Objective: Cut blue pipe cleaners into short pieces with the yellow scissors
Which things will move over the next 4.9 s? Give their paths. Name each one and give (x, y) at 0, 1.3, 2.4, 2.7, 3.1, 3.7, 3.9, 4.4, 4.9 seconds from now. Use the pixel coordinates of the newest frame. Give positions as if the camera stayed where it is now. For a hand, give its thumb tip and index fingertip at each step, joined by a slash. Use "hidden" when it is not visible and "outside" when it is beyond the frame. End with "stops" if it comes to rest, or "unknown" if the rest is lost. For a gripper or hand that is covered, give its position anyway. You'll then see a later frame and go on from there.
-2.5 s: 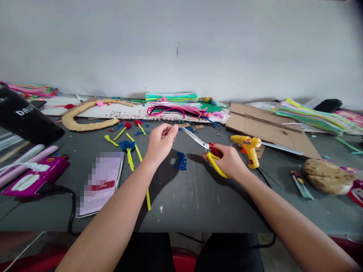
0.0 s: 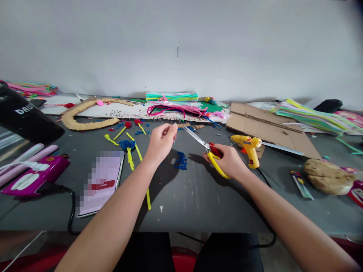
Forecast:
short blue pipe cleaner piece: (179, 128) (179, 130) (179, 130) (177, 134) (177, 139) stops
left hand: (179, 124)/(176, 137) (179, 126)/(176, 139) (179, 125)/(176, 139) (178, 127)/(171, 138) (179, 133)/(170, 142) stops
right hand: (205, 157)/(216, 159) (209, 158)/(215, 159) (206, 158)/(216, 160) (210, 160)/(217, 161) stops

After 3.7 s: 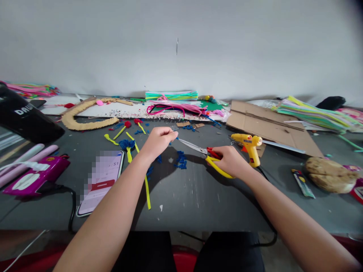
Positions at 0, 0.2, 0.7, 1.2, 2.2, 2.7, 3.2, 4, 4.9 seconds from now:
left hand: (179, 133)/(170, 142) (179, 133)/(170, 142) (178, 133)/(169, 143) (178, 134)/(169, 143) (178, 130)/(171, 140) (180, 130)/(175, 139) stops

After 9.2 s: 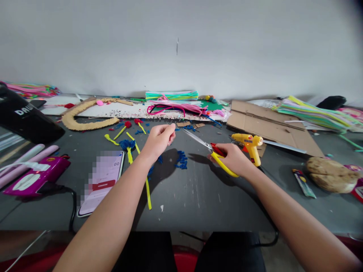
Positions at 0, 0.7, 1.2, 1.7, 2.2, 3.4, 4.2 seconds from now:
yellow and red scissors: (210, 147) (211, 146) (211, 145) (211, 145) (211, 145) (209, 146) (229, 131)
short blue pipe cleaner piece: hidden hidden hidden (179, 151) (178, 139) (176, 131) (205, 145)
left hand: (177, 125)/(172, 140) (163, 148)/(155, 151) (163, 149)/(152, 154) (177, 152)/(179, 151) (175, 142)/(176, 143) (176, 130)/(175, 132) (206, 143)/(202, 145)
right hand: (209, 157)/(220, 159) (210, 156)/(220, 158) (210, 155)/(221, 157) (211, 155)/(222, 156) (211, 155)/(221, 157) (209, 156)/(219, 157) (208, 144)/(219, 145)

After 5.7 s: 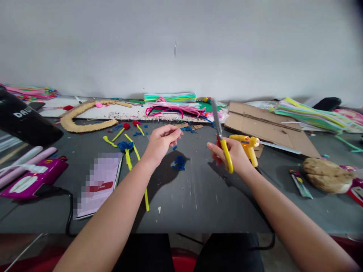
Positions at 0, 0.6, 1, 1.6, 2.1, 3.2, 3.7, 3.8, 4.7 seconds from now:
yellow and red scissors: (220, 138) (207, 146) stops
left hand: (182, 132)/(182, 134) (177, 131)/(175, 135) stops
right hand: (206, 148)/(219, 151) (206, 154)/(217, 157) (206, 154)/(217, 157) (206, 156)/(215, 156) (210, 157)/(217, 157) (208, 158)/(216, 158) stops

